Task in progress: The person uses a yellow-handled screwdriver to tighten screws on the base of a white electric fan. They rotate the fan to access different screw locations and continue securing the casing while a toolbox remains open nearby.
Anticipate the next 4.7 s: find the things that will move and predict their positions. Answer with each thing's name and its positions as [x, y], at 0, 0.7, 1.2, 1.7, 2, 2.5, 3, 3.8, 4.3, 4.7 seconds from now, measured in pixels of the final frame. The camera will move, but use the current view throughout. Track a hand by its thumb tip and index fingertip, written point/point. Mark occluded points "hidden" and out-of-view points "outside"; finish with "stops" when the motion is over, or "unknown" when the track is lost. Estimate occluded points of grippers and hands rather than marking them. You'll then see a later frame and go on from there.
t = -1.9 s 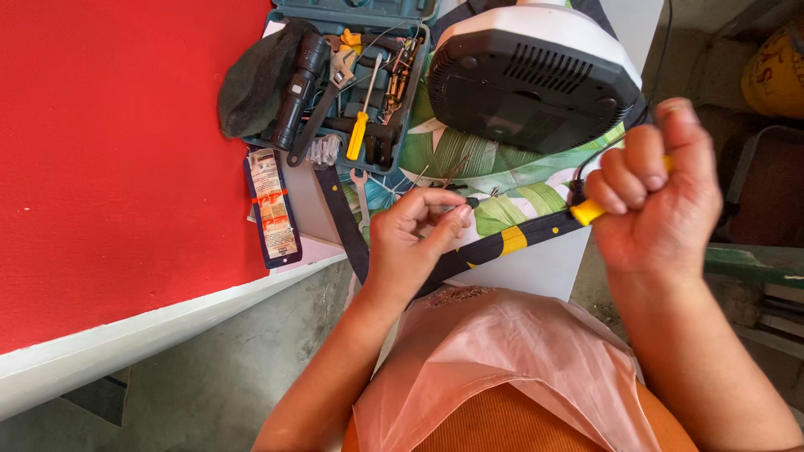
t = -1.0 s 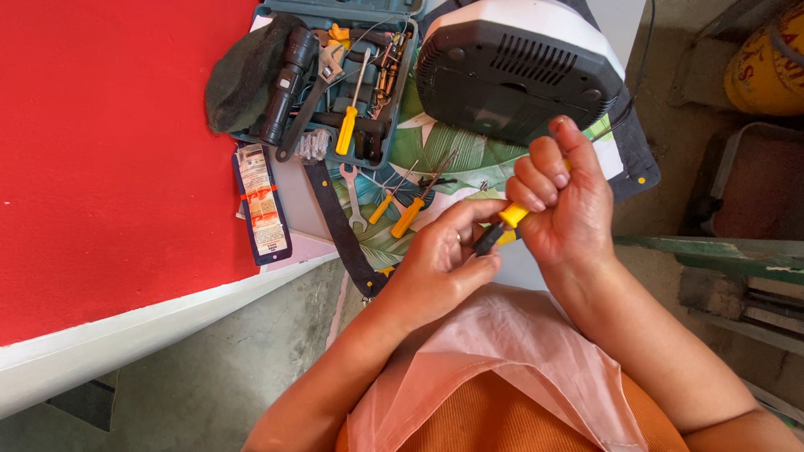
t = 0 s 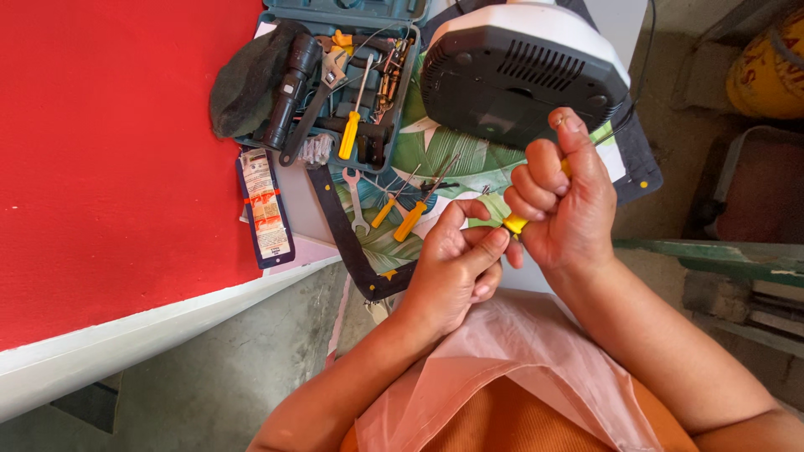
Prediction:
yellow-handled screwdriver with black collar: [516, 222] [494, 210] [462, 31] [390, 78] [403, 55] [378, 93] [426, 178] [425, 185] [429, 189] [445, 201]
white electric fan: [524, 73] [524, 73] [549, 64] [496, 69] [499, 66] [498, 57] stops
left hand: [501, 230]/[492, 216] [491, 226]/[484, 202] [515, 88]/outside [451, 111]/[409, 53] [460, 87]/[413, 21] [395, 102]/[405, 105] [422, 182]/[417, 168] [418, 191]/[415, 179] [425, 197]/[421, 185] [452, 207]/[441, 190]
right hand: [573, 122]/[556, 125] [655, 129]/[649, 128] [681, 39]/[680, 41] [628, 36]/[620, 42] [627, 40]/[621, 46] [658, 52]/[656, 54] [528, 138]/[514, 134] [527, 139]/[511, 139] [524, 140]/[510, 141] [528, 133]/[515, 132]

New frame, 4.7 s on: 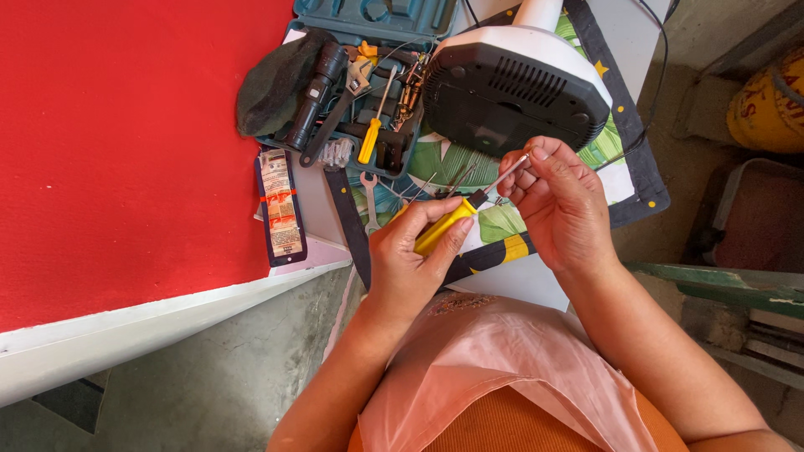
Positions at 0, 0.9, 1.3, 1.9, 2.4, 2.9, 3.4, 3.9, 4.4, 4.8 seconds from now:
yellow-handled screwdriver with black collar: [460, 213] [431, 184] [438, 158] [448, 142] [453, 135] [456, 129] [460, 116] [459, 115] [449, 117] [450, 112]
white electric fan: [516, 85] [516, 85] [516, 85] [516, 85] [516, 85] [516, 85] [516, 85] [506, 80] stops
left hand: [465, 220]/[456, 203] [437, 189]/[428, 177] [445, 165]/[432, 152] [459, 152]/[441, 139] [462, 144]/[446, 135] [464, 139]/[449, 133] [470, 123]/[456, 120] [471, 123]/[457, 106] [458, 115]/[455, 93] [446, 112]/[441, 135]
right hand: [541, 154]/[529, 153] [477, 121]/[469, 122] [482, 88]/[476, 89] [488, 78]/[483, 80] [496, 77]/[488, 79] [504, 87]/[483, 78] [522, 137]/[516, 112] [520, 99]/[530, 54] [518, 105]/[525, 55] [519, 107]/[524, 56]

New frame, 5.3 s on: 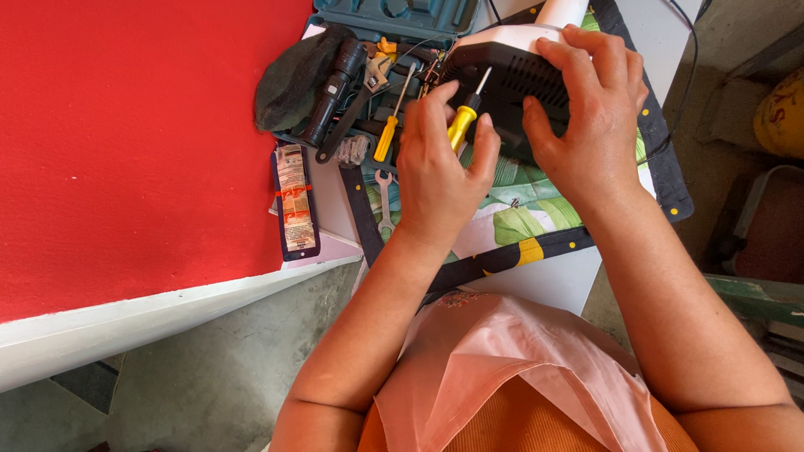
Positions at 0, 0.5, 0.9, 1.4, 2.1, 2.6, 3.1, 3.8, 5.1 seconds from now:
yellow-handled screwdriver with black collar: [464, 117] [465, 112] [471, 119] [471, 116] [469, 119] [473, 119] [474, 115] [484, 127] [488, 127]
white electric fan: [525, 78] [524, 78] [531, 71] [532, 72] [532, 70] [564, 65] stops
left hand: [482, 125]/[457, 99] [473, 116]/[461, 89] [489, 121]/[454, 83] [468, 140]/[484, 150] [474, 144]/[462, 128] [455, 141]/[474, 151] [463, 146]/[473, 146] [485, 154]/[479, 110] [488, 153]/[476, 143]
right hand: [539, 109]/[546, 57] [534, 108]/[545, 56] [493, 116]/[480, 91] [494, 111]/[479, 91] [488, 121]/[474, 103] [504, 173]/[497, 143] [624, 451]/[560, 421] [492, 106]/[486, 117] [499, 106]/[492, 119]

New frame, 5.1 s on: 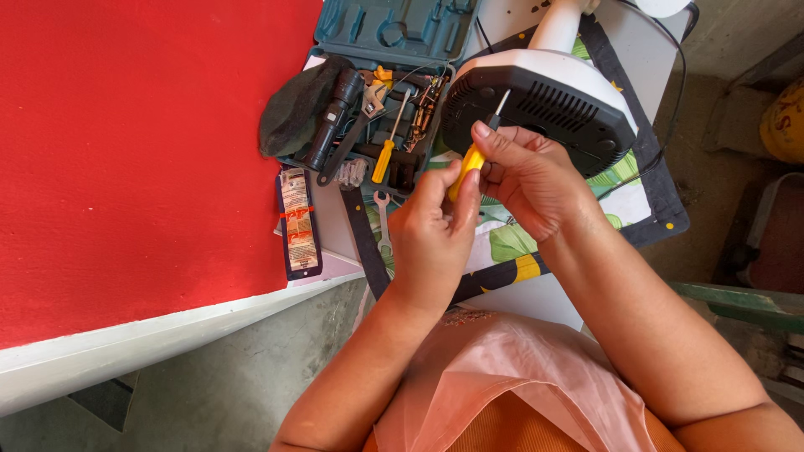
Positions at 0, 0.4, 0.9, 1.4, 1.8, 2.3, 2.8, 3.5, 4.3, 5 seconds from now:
left hand: [476, 176]/[465, 167] [453, 170]/[469, 179] [455, 169]/[466, 170] [483, 184]/[468, 178] [454, 167]/[492, 188] [477, 179]/[471, 173] [477, 179]/[489, 162] [489, 186]/[487, 160] [499, 180]/[468, 146] [480, 171]/[466, 173]
right hand: [488, 130]/[482, 141] [490, 134]/[472, 129] [498, 130]/[483, 132] [489, 135]/[494, 136] [492, 137]/[476, 131] [495, 146]/[510, 130] [487, 150]/[477, 118] [502, 132]/[493, 144] [500, 119]/[493, 134] [499, 126]/[491, 134]

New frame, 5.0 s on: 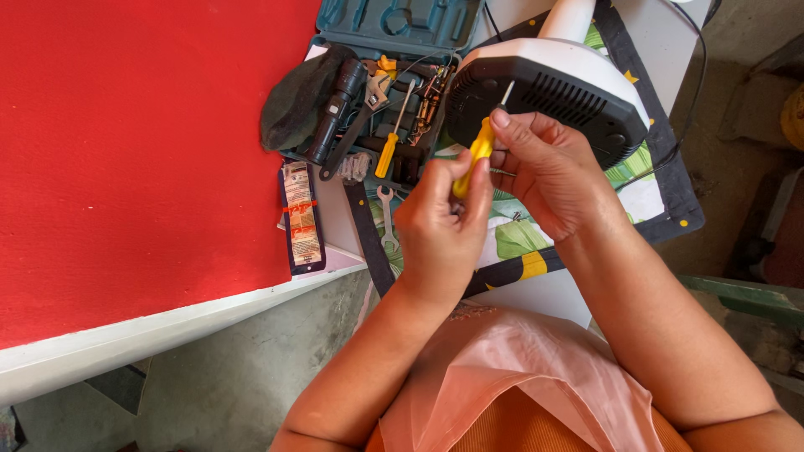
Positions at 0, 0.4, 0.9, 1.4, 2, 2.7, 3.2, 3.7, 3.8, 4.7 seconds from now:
yellow-handled screwdriver with black collar: [485, 138] [491, 141] [485, 136] [494, 140] [490, 139] [479, 137] [436, 226] [401, 292] [399, 294] [406, 254]
white electric fan: [546, 92] [546, 92] [546, 92] [546, 92] [546, 92] [543, 77] [511, 108] [506, 93] [503, 90] [504, 100]
left hand: [487, 168]/[472, 170] [498, 176]/[465, 153] [468, 164]/[489, 172] [500, 172]/[493, 164] [479, 169]/[498, 171] [475, 177]/[472, 157] [440, 245]/[427, 222] [397, 298]/[400, 284] [382, 278]/[408, 289] [411, 259]/[405, 243]
right hand: [507, 120]/[499, 128] [506, 117]/[501, 124] [504, 119]/[495, 125] [505, 120]/[496, 121] [502, 118]/[499, 124] [535, 128]/[575, 78] [495, 171]/[529, 100] [495, 160]/[516, 97] [494, 155]/[516, 94] [498, 140]/[527, 88]

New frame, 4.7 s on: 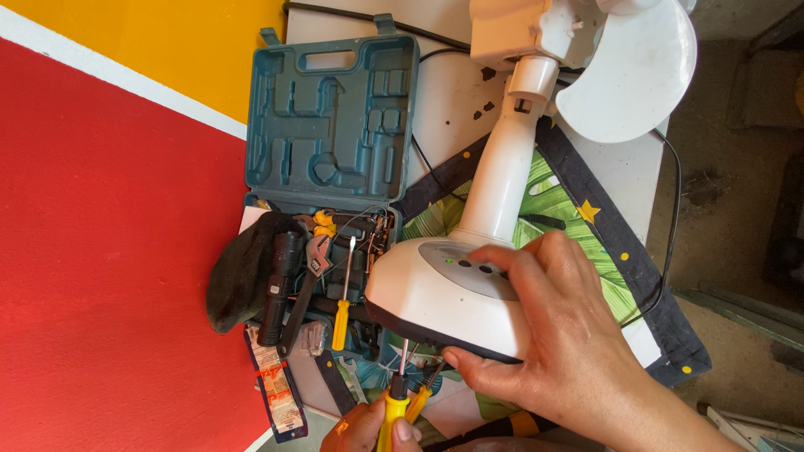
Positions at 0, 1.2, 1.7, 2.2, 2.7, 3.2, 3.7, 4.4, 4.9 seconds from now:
yellow-handled screwdriver with black collar: [396, 402] [395, 390] [394, 389] [396, 392] [395, 374] [388, 327] [394, 331] [401, 329] [396, 335]
white electric fan: [462, 272] [466, 258] [467, 258] [468, 259] [465, 254] [471, 243] stops
left hand: [402, 411]/[395, 383] [398, 403]/[392, 371] [398, 404]/[392, 373] [400, 407]/[395, 376] [397, 393]/[385, 372] [394, 336]/[386, 330] [369, 372]/[413, 375] [374, 372]/[407, 363] [398, 381]/[412, 371]
right hand: [455, 359]/[486, 261] [463, 338]/[500, 249] [460, 339]/[487, 236] [460, 339]/[488, 244] [462, 322]/[489, 233] [407, 310]/[402, 306] [414, 301]/[404, 298] [416, 301]/[413, 298] [409, 314]/[408, 310]

